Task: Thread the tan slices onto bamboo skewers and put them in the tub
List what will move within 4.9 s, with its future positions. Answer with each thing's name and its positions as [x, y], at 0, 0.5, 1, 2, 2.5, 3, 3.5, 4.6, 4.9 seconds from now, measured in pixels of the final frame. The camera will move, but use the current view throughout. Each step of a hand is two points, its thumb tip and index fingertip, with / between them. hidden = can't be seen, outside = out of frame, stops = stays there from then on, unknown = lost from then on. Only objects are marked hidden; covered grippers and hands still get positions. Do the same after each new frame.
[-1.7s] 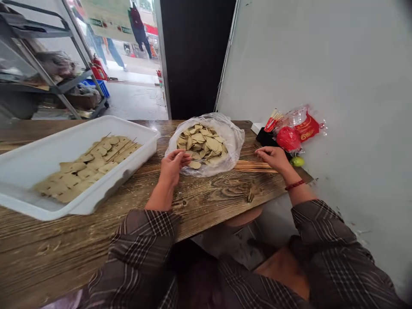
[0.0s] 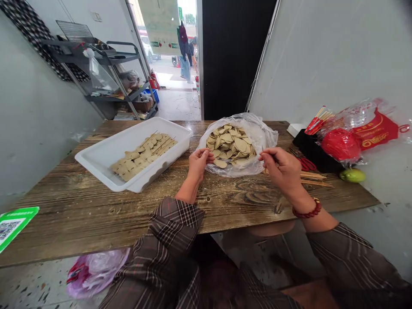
bamboo skewer: [265, 165] [261, 163] [247, 178] [246, 182] stops
tan oval slice: [220, 163] [220, 163] [216, 155] [221, 152] [221, 152] [222, 153] [223, 154] stops
left hand: [210, 150]/[210, 150] [212, 166]/[221, 161] [216, 160]/[220, 161] [219, 153]/[216, 152] [221, 154]/[218, 152] [222, 154]/[220, 153] [225, 156]/[222, 155] stops
right hand: [266, 153]/[262, 155] [252, 152]/[249, 153] [231, 153]/[228, 156] [229, 166]/[222, 165] [229, 166]/[223, 165] [229, 166]/[223, 165] [229, 165]/[225, 167] stops

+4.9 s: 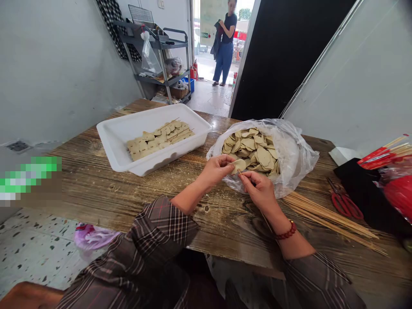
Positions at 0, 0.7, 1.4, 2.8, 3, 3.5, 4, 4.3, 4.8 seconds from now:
bamboo skewer: [257, 203] [256, 205] [256, 202] [283, 190] [284, 191] [273, 192] [263, 194] stops
tan oval slice: [238, 166] [235, 160] [238, 163] [286, 148] [286, 149] [255, 168] [246, 176] stops
tan oval slice: hidden hidden hidden hidden [259, 144] [239, 152] [234, 156] stops
left hand: [239, 167]/[238, 165] [236, 159]/[232, 166] [243, 165]/[235, 174] [261, 151]/[258, 151] [257, 154]/[254, 153] [242, 156]/[236, 151] [236, 157]/[232, 154] stops
right hand: [240, 177]/[238, 179] [240, 177]/[237, 179] [241, 176]/[238, 180] [287, 155]/[278, 157] [287, 155]/[279, 157] [262, 175]/[257, 179] [252, 184]/[248, 188] stops

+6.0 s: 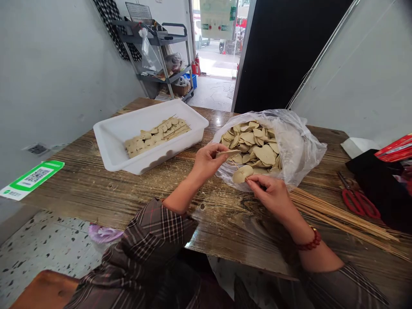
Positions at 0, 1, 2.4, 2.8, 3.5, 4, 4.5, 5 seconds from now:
bamboo skewer: [259, 191] [258, 188] [255, 188] [252, 185] [252, 186] [253, 186] [253, 184] [268, 177]
tan oval slice: [243, 174] [242, 173] [241, 171] [237, 168] [237, 169] [240, 171] [239, 170] [260, 162]
tan oval slice: [229, 152] [229, 155] [234, 156] [231, 154] [234, 156] [238, 159] [236, 157] [257, 153]
left hand: [230, 156]/[229, 154] [229, 155]/[227, 154] [236, 156]/[236, 159] [234, 155]/[236, 155] [237, 158]/[236, 160] [240, 162]/[241, 164] [240, 160]/[240, 161] [239, 154]/[239, 152]
right hand: [248, 182]/[244, 185] [249, 182]/[244, 182] [247, 182]/[242, 181] [247, 182]/[241, 181] [248, 181]/[241, 181] [248, 180]/[245, 184] [249, 180]/[244, 183] [264, 170]/[260, 174]

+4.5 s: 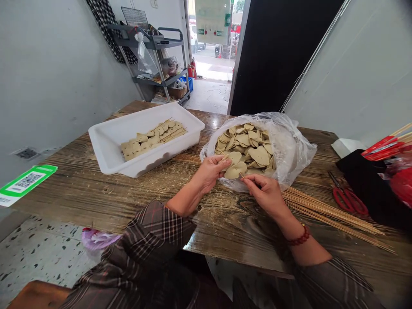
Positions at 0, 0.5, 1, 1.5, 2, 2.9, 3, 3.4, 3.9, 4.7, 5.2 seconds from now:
bamboo skewer: [248, 185] [263, 177] [277, 167] [275, 166] [273, 167] [264, 171] [263, 172] [262, 173] [259, 175] [247, 184] [247, 184]
tan oval slice: [236, 171] [255, 163] [266, 158] [264, 155] [264, 156] [257, 162] [256, 163] [255, 163] [251, 167] [239, 177] [239, 177]
tan oval slice: [232, 159] [252, 155] [268, 150] [267, 148] [265, 148] [255, 154] [255, 155] [254, 156] [250, 158] [233, 169] [233, 168]
tan oval slice: hidden hidden hidden hidden hidden [229, 160] [229, 159] [226, 158] [219, 158] [215, 150] [217, 150]
left hand: [236, 161]/[236, 163] [234, 155]/[235, 153] [239, 147]/[240, 146] [223, 157]/[225, 156] [222, 153]/[223, 155] [223, 164]/[225, 165] [225, 168]/[226, 166] [224, 169]/[225, 170] [220, 154]/[219, 160] [216, 153]/[214, 148] [218, 154]/[216, 152]
right hand: [245, 181]/[241, 183] [259, 171]/[256, 175] [276, 161]/[271, 164] [273, 162]/[267, 166] [271, 163]/[265, 167] [262, 169]/[259, 173] [261, 170]/[258, 174] [260, 170]/[258, 175] [257, 174]/[254, 177] [245, 184]/[243, 189] [245, 184]/[243, 189]

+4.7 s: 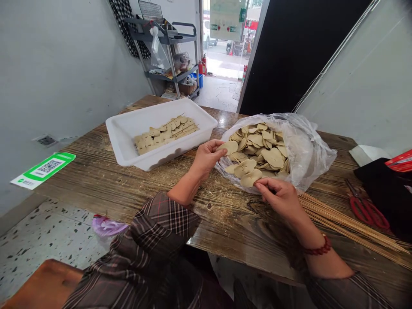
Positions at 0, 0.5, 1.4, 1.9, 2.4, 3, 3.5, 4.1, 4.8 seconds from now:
bamboo skewer: [259, 185] [259, 185] [258, 184] [257, 185] [258, 184] [258, 184] [259, 184] [256, 184] [252, 180]
tan oval slice: [251, 178] [251, 178] [252, 178] [251, 177] [251, 177] [251, 176] [251, 176] [249, 177] [242, 170]
tan oval slice: [245, 168] [245, 168] [246, 167] [245, 168] [245, 167] [246, 167] [246, 165] [244, 166] [238, 161]
tan oval slice: [229, 148] [230, 148] [232, 150] [233, 152] [234, 152] [238, 156] [238, 153] [238, 154] [232, 151]
left hand: [229, 151]/[227, 146] [231, 152]/[229, 150] [231, 150]/[228, 149] [233, 153]/[228, 152] [234, 154]/[231, 152] [238, 157]/[233, 155] [242, 161]/[238, 156] [241, 154]/[245, 154] [239, 152]/[240, 152]
right hand: [257, 185]/[254, 190] [257, 185]/[255, 190] [258, 185]/[254, 188] [256, 186]/[252, 187] [256, 184]/[253, 187] [256, 183]/[253, 186] [257, 182]/[254, 186] [255, 183]/[252, 187] [255, 184]/[249, 183]

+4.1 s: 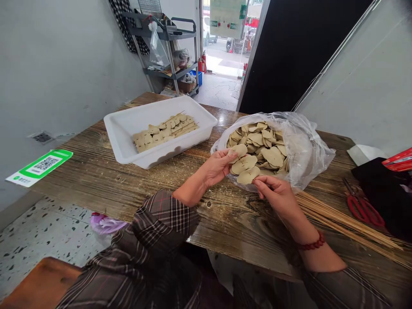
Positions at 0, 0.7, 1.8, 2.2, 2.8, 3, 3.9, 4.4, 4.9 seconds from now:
bamboo skewer: [256, 182] [251, 179] [273, 167] [270, 169] [259, 178] [257, 180] stops
tan oval slice: [248, 175] [242, 168] [268, 160] [265, 161] [251, 172] [250, 174] stops
tan oval slice: [244, 165] [238, 160] [266, 151] [263, 152] [247, 162] [245, 164] stops
tan oval slice: [238, 152] [232, 150] [262, 139] [258, 141] [239, 153] [237, 156] stops
tan oval slice: hidden hidden [238, 167] [239, 165] [223, 143] stops
left hand: [241, 152]/[245, 153] [238, 150]/[240, 151] [235, 153]/[233, 153] [236, 172]/[240, 170] [221, 141]/[219, 141] [222, 142]/[219, 141] stops
right hand: [254, 182]/[251, 186] [255, 182]/[248, 181] [275, 171]/[268, 169] [271, 172]/[265, 171] [261, 182]/[256, 179] [259, 184]/[253, 181] stops

